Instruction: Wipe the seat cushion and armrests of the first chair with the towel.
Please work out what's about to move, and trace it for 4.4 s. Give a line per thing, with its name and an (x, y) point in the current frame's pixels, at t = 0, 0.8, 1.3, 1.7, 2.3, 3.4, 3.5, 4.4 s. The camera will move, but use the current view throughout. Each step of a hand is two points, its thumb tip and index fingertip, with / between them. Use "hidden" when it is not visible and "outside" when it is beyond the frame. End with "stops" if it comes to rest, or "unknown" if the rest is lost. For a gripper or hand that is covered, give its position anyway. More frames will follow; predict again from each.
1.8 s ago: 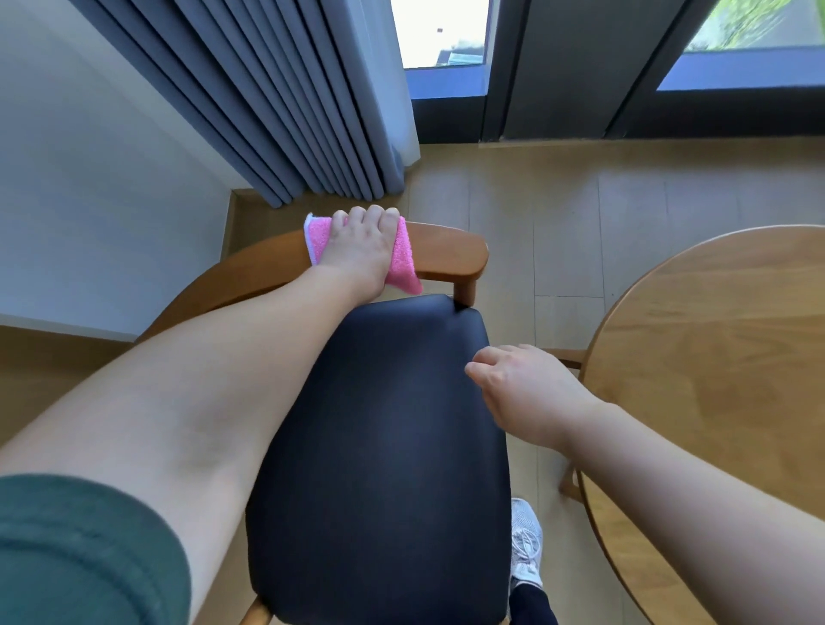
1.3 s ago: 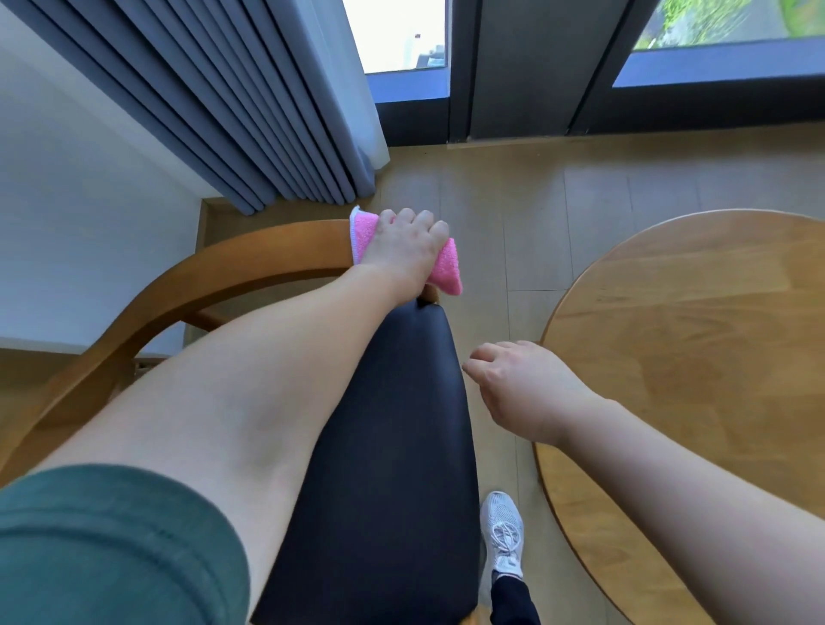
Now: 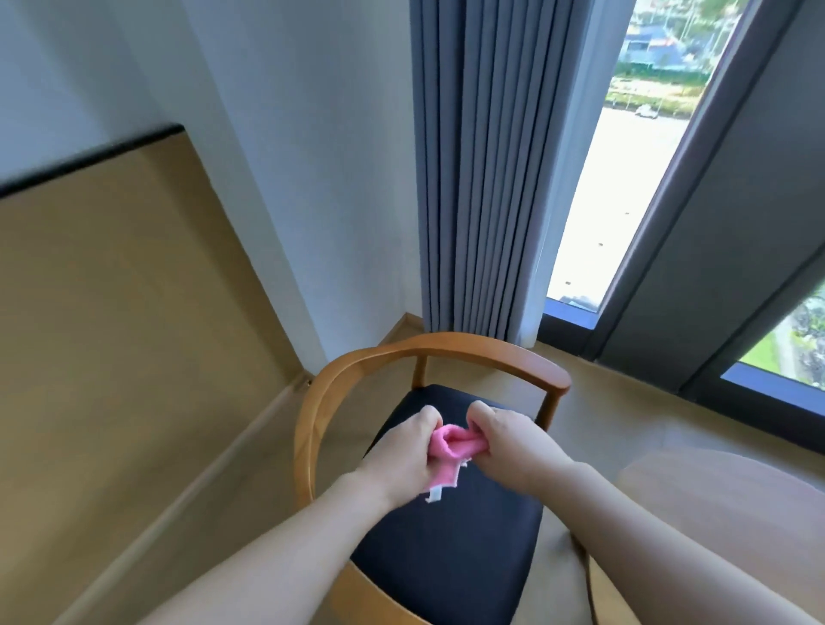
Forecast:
pink towel: (452, 451) (379, 460) (429, 420) (405, 387) (346, 382) (326, 418) (318, 444) (305, 500)
left hand: (458, 455)/(438, 443) (374, 476)/(367, 458) (418, 434)/(414, 420) (350, 428)/(354, 422) (302, 438)/(315, 428) (274, 468)/(296, 454) (272, 478)/(295, 464) (259, 540)/(284, 515)
right hand: (474, 445)/(480, 437) (410, 473)/(390, 439) (437, 427)/(431, 409) (409, 386)/(405, 385) (347, 387)/(343, 389) (327, 438)/(321, 403) (321, 464)/(312, 428) (326, 510)/(302, 486)

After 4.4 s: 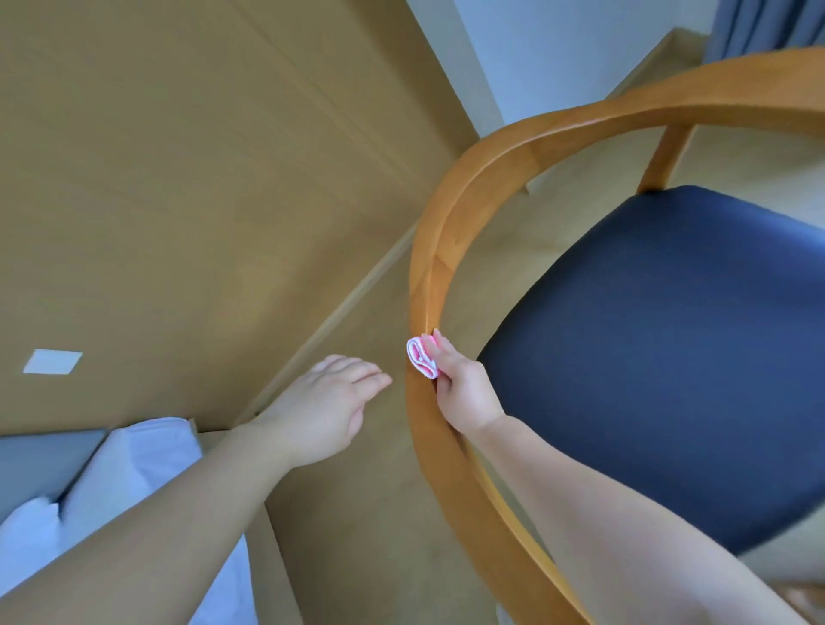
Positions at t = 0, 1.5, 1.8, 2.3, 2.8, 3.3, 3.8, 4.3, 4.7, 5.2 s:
pink towel: (424, 356) outside outside outside (209, 564) (342, 436) (408, 375) (423, 437) (483, 551) outside
left hand: (349, 406)/(383, 382) outside outside outside (202, 562)/(193, 554) (337, 427)/(341, 418) (407, 393)/(416, 384) (437, 443)/(444, 439) (458, 469)/(468, 471) (482, 497)/(494, 501)
right hand: (451, 373)/(423, 337) outside outside outside (207, 572)/(222, 550) (342, 450)/(337, 429) (420, 396)/(403, 363) (444, 467)/(417, 433) (499, 578)/(478, 547) outside

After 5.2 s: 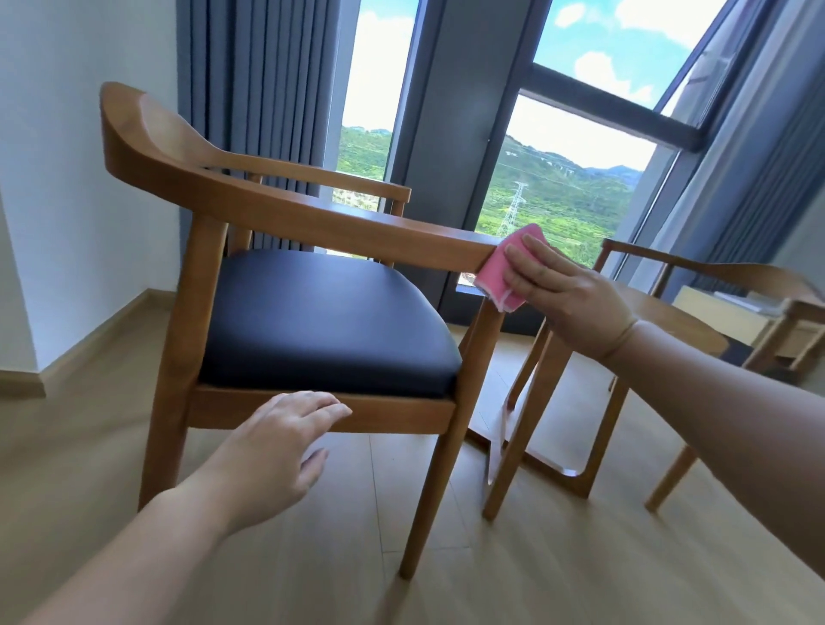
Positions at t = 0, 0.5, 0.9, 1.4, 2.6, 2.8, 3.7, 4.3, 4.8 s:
pink towel: (509, 268) (495, 317) (483, 345) (496, 298) (446, 433) (417, 432) (343, 421) (222, 412) (408, 424)
left hand: (327, 449)/(346, 404) (340, 464)/(360, 420) (342, 461)/(361, 415) (328, 467)/(350, 423) (300, 495)/(327, 449) (272, 506)/(302, 468) (188, 598)/(255, 554) outside/(235, 589) (215, 611)/(279, 576)
right hand: (541, 297)/(508, 269) (524, 343)/(497, 311) (490, 372)/(482, 338) (506, 319)/(494, 291) (446, 474)/(440, 424) (435, 463)/(403, 430) (370, 439)/(323, 432) (249, 430)/(204, 421) (442, 441)/(401, 437)

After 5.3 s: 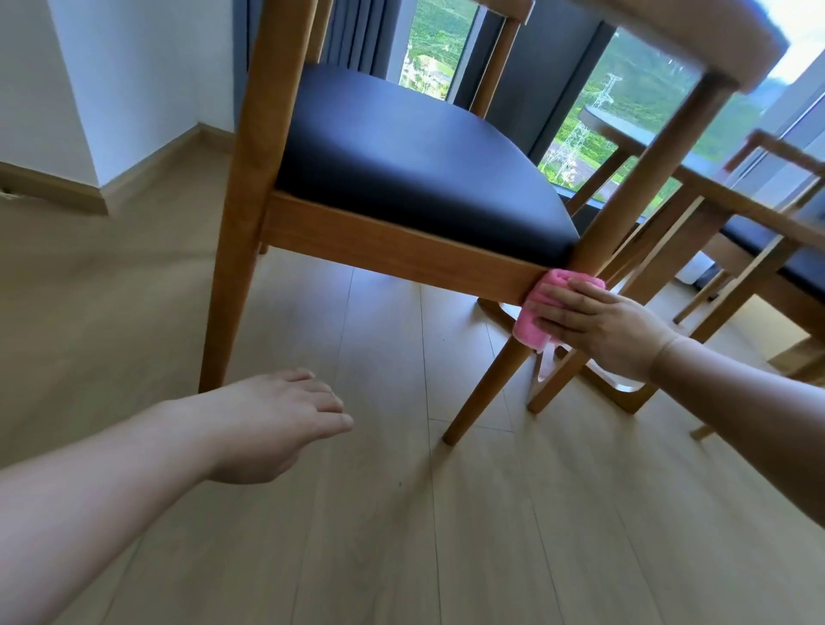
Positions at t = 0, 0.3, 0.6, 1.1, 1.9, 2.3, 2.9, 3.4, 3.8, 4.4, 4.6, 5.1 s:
pink towel: (554, 308) (464, 283) (315, 230) (244, 187) (254, 37) (224, 215) (247, 69) (233, 98) (205, 256) hidden hidden hidden
left hand: (312, 427)/(368, 412) (281, 420)/(342, 402) (221, 417)/(288, 393) (201, 401)/(265, 369) (160, 363)/(229, 317) (105, 387)/(183, 342) (141, 386)/(211, 342) (135, 361)/(202, 325) (66, 389)/(128, 349) unknown
right hand: (589, 337)/(540, 317) (493, 308)/(448, 290) (338, 265)/(293, 239) (276, 225)/(226, 201) (294, 99)/(235, 62) (247, 265)/(197, 232) (297, 126)/(229, 84) (264, 172)/(213, 120) (210, 290)/(180, 271) unknown

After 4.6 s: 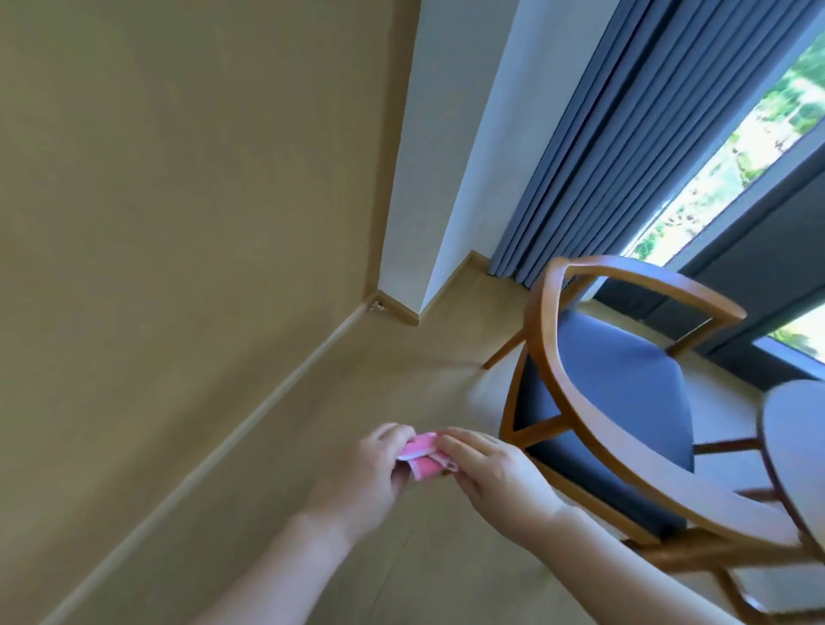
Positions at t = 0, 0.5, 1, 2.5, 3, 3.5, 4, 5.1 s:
pink towel: (424, 455) (436, 342) (469, 211) (507, 248) (543, 263) (544, 259) (549, 259) (537, 287)
left hand: (408, 470)/(421, 446) (386, 341)/(400, 327) (469, 240)/(478, 202) (497, 243)/(498, 236) (542, 260)/(549, 261) (544, 256)/(550, 254) (538, 253)/(564, 244) (532, 291)/(552, 266)
right hand: (456, 472)/(437, 446) (472, 346)/(452, 305) (493, 198)/(475, 201) (513, 248)/(521, 245) (534, 259)/(542, 256) (512, 300)/(510, 293) (484, 356)/(481, 350) (481, 371)/(478, 367)

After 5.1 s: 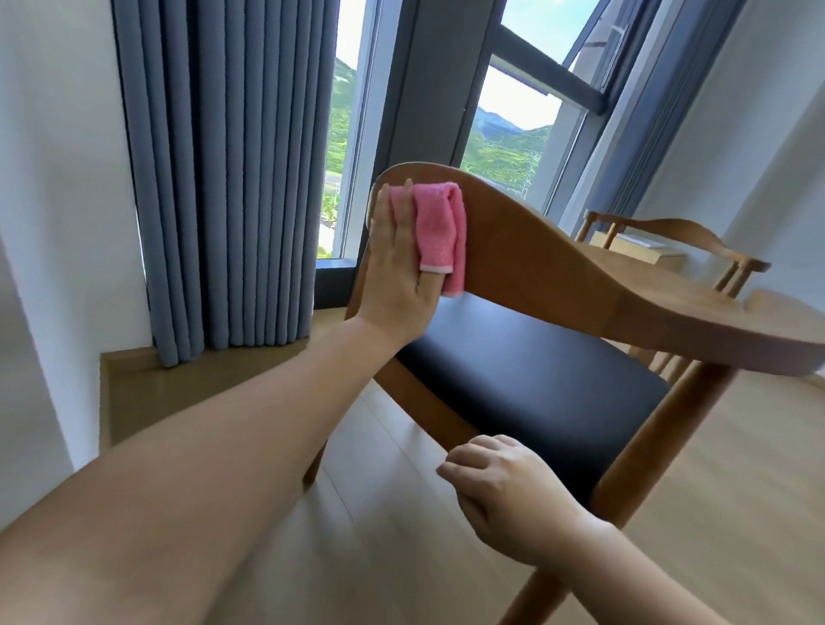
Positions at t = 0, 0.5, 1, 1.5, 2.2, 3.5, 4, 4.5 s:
pink towel: (432, 236) (603, 307) (683, 340) (579, 290) (386, 179) (503, 264) (621, 327) (693, 384)
left hand: (455, 236)/(412, 189) (627, 344)/(622, 260) (674, 367)/(733, 302) (591, 326)/(589, 237) (376, 179)/(387, 173) (543, 264)/(465, 215) (636, 352)/(641, 287) (695, 410)/(721, 366)
right hand: (456, 487)/(434, 488) (499, 554)/(474, 553) (521, 554)/(502, 553) (447, 496)/(437, 499) (414, 434)/(414, 442) (490, 520)/(468, 511) (514, 550)/(489, 541) (515, 549)/(490, 540)

